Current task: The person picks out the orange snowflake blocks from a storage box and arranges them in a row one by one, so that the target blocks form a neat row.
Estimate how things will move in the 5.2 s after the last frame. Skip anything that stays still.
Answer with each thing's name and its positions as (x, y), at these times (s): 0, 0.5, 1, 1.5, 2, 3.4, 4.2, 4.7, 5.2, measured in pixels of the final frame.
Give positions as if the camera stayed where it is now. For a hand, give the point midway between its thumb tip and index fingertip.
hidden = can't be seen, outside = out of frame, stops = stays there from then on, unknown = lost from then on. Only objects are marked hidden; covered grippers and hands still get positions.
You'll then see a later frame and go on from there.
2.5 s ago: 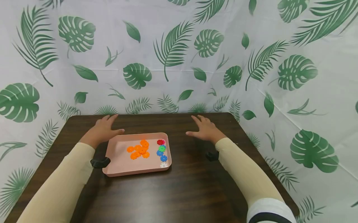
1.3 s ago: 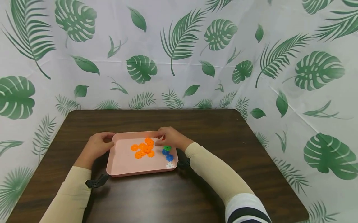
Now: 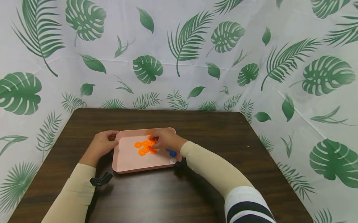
orange snowflake block: (154, 141) (169, 130) (194, 132) (200, 141) (201, 142) hidden (202, 143) stops
right hand: (153, 144) (171, 132) (196, 133) (202, 142) (203, 143) (163, 130) (143, 145) stops

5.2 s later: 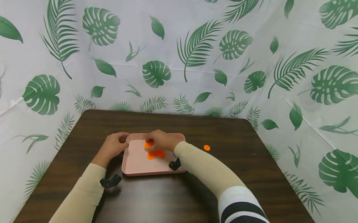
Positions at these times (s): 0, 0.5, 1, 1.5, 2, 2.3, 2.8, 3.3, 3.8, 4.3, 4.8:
orange snowflake block: (148, 145) (174, 131) (205, 135) (216, 146) (214, 148) stops
right hand: (149, 147) (175, 133) (206, 136) (217, 147) (215, 149) (215, 149) (216, 142) (208, 130) (185, 128) (165, 138) (160, 151)

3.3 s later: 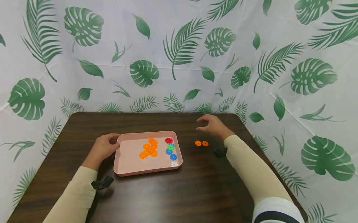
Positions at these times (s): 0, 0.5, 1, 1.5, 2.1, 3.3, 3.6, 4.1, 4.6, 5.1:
orange snowflake block: (151, 149) (151, 149) (151, 149) (151, 149) (151, 148) (177, 131) (193, 130) (208, 138) (212, 142) (211, 143)
right hand: (199, 126) (175, 125) (156, 136) (152, 149) (152, 150) (179, 133) (195, 131) (209, 139) (213, 143) (213, 143)

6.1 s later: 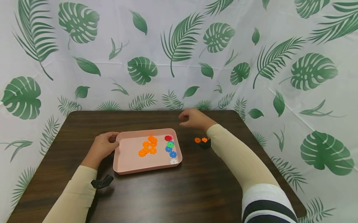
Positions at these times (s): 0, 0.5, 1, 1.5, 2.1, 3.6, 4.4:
orange snowflake block: (153, 141) (153, 141) (153, 141) (153, 140) (153, 139) (195, 125) (218, 139)
right hand: (182, 122) (159, 130) (152, 136) (156, 140) (156, 142) (197, 127) (220, 140)

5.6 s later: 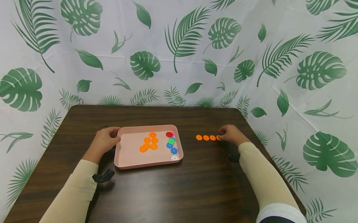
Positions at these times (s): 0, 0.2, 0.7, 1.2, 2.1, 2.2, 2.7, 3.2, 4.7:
orange snowflake block: (143, 149) (143, 149) (143, 149) (143, 149) (143, 149) (143, 149) (142, 149) (141, 150) (210, 127)
right hand: (220, 135) (216, 130) (193, 123) (170, 128) (142, 147) (142, 148) (144, 150) (144, 150) (213, 128)

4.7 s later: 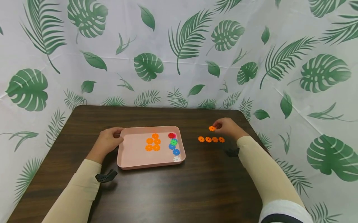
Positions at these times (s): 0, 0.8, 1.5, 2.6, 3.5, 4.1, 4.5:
orange snowflake block: (212, 128) (228, 140) (228, 140) hidden (228, 140) stops
right hand: (215, 130) (231, 141) (232, 140) (190, 119) (157, 137) (151, 142) (151, 143)

